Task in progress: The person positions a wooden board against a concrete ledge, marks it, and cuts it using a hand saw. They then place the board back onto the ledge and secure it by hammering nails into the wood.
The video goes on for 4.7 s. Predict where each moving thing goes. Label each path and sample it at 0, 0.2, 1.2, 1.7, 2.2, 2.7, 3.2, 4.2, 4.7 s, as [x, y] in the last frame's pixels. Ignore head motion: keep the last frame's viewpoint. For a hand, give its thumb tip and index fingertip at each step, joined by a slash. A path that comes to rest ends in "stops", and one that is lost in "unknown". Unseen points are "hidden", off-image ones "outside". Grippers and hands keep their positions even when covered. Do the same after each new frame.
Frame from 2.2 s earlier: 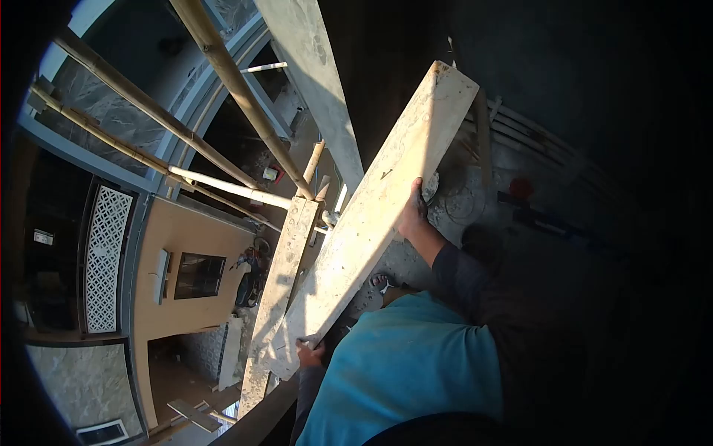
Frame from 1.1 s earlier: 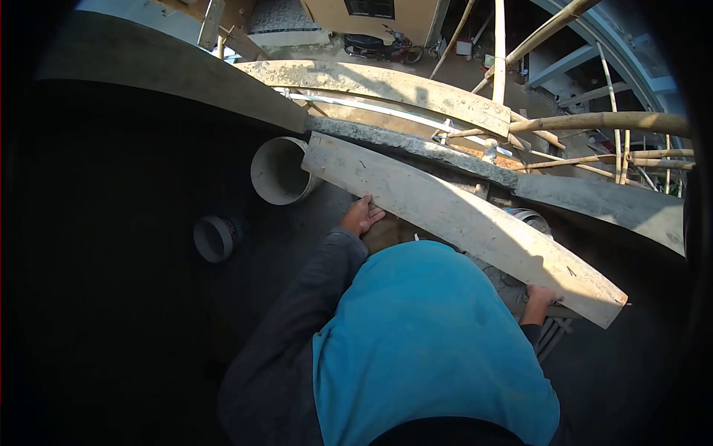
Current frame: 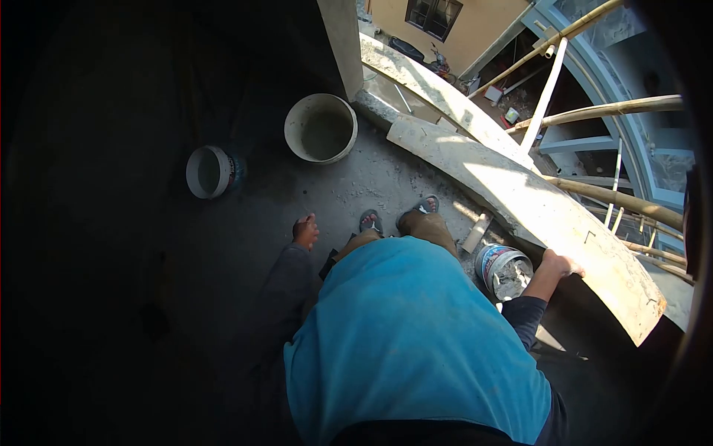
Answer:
pale wooden board with nails: [533, 210] [541, 192] [534, 209] [472, 417] [493, 427] [563, 391] [582, 342] hidden hidden
left hand: [310, 210]/[314, 219] [323, 207]/[326, 215] [334, 117]/[329, 117] [357, 162]/[351, 159] [461, 211]/[458, 200] [502, 200]/[493, 192] [424, 252]/[416, 247] [269, 285]/[264, 283] [258, 280]/[257, 284]
right hand: [586, 269]/[575, 247] [590, 237]/[578, 220] [578, 268]/[567, 251] [462, 423]/[464, 409] [491, 436]/[491, 427] [564, 395]/[562, 389] [590, 345]/[588, 349] [435, 177]/[442, 167] [195, 74]/[204, 76]

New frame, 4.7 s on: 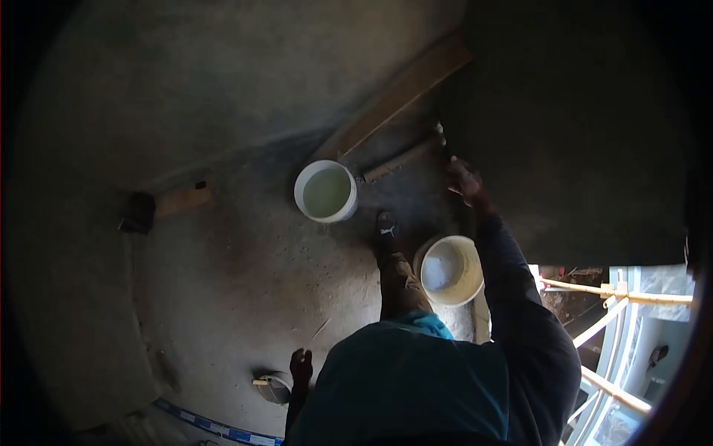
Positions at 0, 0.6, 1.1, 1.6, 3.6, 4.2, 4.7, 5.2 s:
yellow-brown wooden board with nails: [390, 100] [391, 97] [468, 181] [436, 371] [469, 377] [482, 397] [499, 425] outside
left hand: [309, 351]/[302, 348] [296, 355]/[293, 366] [299, 183]/[312, 194] [419, 281]/[421, 285] [473, 300]/[471, 299] [458, 315]/[459, 301] [484, 356]/[487, 341] [489, 440]/[497, 425]
right hand: [456, 157]/[451, 159] [436, 68]/[437, 75] [598, 294]/[601, 286] outside [470, 437]/[464, 431] outside/[476, 442] outside outside

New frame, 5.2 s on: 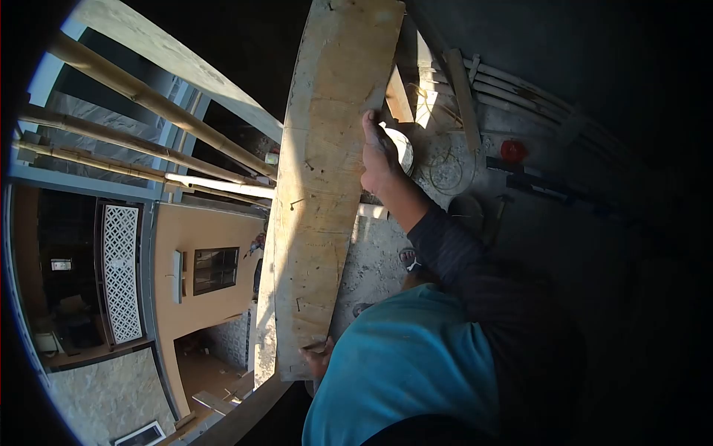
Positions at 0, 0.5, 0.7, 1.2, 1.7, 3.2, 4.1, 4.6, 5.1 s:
pale wooden board with nails: [398, 95] [398, 95] [398, 95] [398, 95] outside outside [350, 12] [364, 2] outside
yellow-brown wooden board with nails: [323, 178] [441, 63] [453, 39] [401, 21] [416, 17] [351, 38] stops
left hand: [321, 335]/[311, 333] [295, 279]/[302, 286] [291, 233]/[295, 238] [338, 61]/[337, 64] outside [341, 12]/[330, 12] [283, 27]/[271, 29] [310, 30]/[300, 31] outside
right hand: [370, 108]/[361, 116] outside outside outside/[413, 12] outside/[422, 14] [443, 113]/[449, 113] [467, 145]/[470, 152] [483, 173]/[487, 182] [476, 171]/[478, 177]

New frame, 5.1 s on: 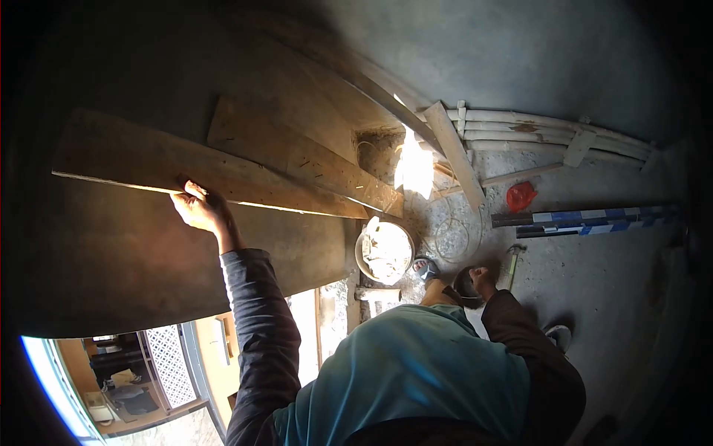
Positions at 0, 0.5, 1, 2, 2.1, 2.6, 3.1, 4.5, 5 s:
pale wooden board with nails: [206, 175] [238, 179] [260, 166] [252, 150] [247, 159] [222, 195] [238, 322] [334, 419] [333, 383]
left hand: [188, 180]/[187, 179] [230, 183]/[227, 181] [260, 176]/[255, 172] [259, 163]/[257, 167] [256, 170]/[255, 175] [224, 212]/[224, 214] [188, 380]/[186, 361] outside [320, 438]/[323, 426]
right hand: [469, 268]/[473, 271] [469, 263]/[473, 265] [486, 281]/[488, 286] [321, 117]/[323, 119] [321, 121]/[322, 123] [380, 154]/[383, 157] [370, 188]/[376, 189] [347, 319]/[336, 328] [338, 319]/[318, 325]

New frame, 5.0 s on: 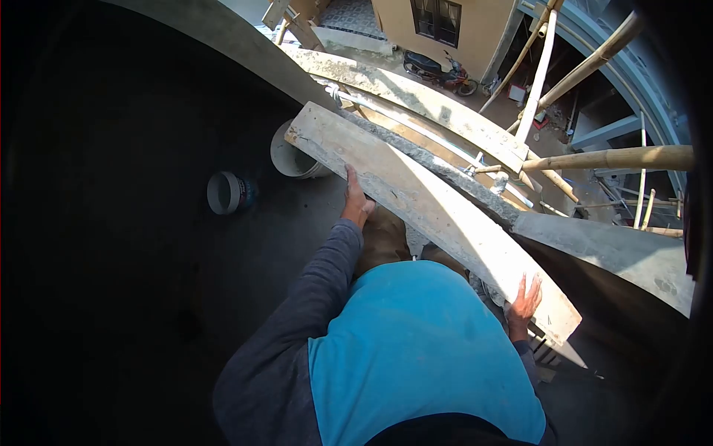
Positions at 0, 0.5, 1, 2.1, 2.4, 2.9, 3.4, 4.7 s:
pale wooden board with nails: [435, 210] [403, 190] [354, 181] [382, 189] [385, 192] [395, 176] [401, 165] [413, 173]
left hand: [347, 161]/[363, 158] [333, 151]/[351, 157] [252, 132]/[264, 135] [274, 146]/[277, 154] [307, 149]/[308, 161] [357, 146]/[358, 156] [370, 146]/[371, 149] [394, 167]/[400, 179]
right hand: [516, 291]/[526, 272] [480, 269]/[504, 242] [405, 178]/[420, 186] [421, 170]/[430, 183] [444, 197]/[455, 210] [475, 219]/[484, 229] [464, 192]/[473, 200] [462, 184]/[471, 192]

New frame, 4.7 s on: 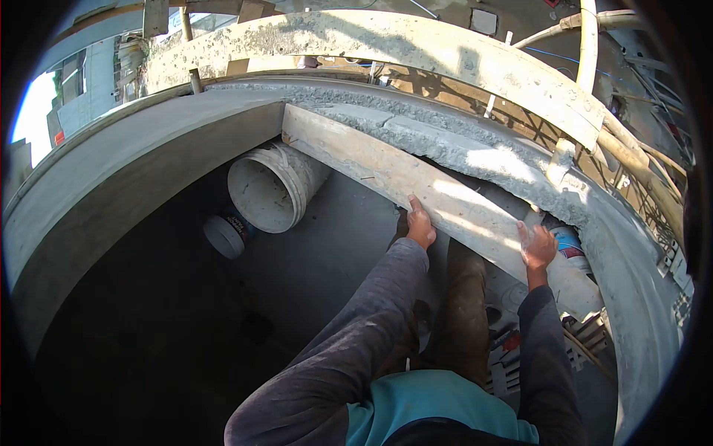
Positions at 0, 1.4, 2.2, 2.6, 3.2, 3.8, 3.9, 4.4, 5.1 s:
pale wooden board with nails: [440, 201] [492, 262] [492, 273] [521, 286] [523, 332] [477, 251] [477, 238] [476, 211] [449, 162]
left hand: [408, 194]/[422, 198] [399, 195]/[419, 197] [412, 209]/[416, 206] [447, 245]/[439, 220] [509, 305]/[480, 283] [431, 236]/[437, 234] [434, 236]/[444, 233] [423, 211]/[425, 210] [282, 215]/[284, 209]
right hand: [520, 222]/[533, 232] [521, 262]/[536, 261] [581, 376]/[589, 380] [586, 364]/[597, 368] [593, 377]/[587, 370] [598, 338]/[589, 332] [602, 323]/[592, 320] [594, 287]/[589, 285] [589, 292]/[596, 290]

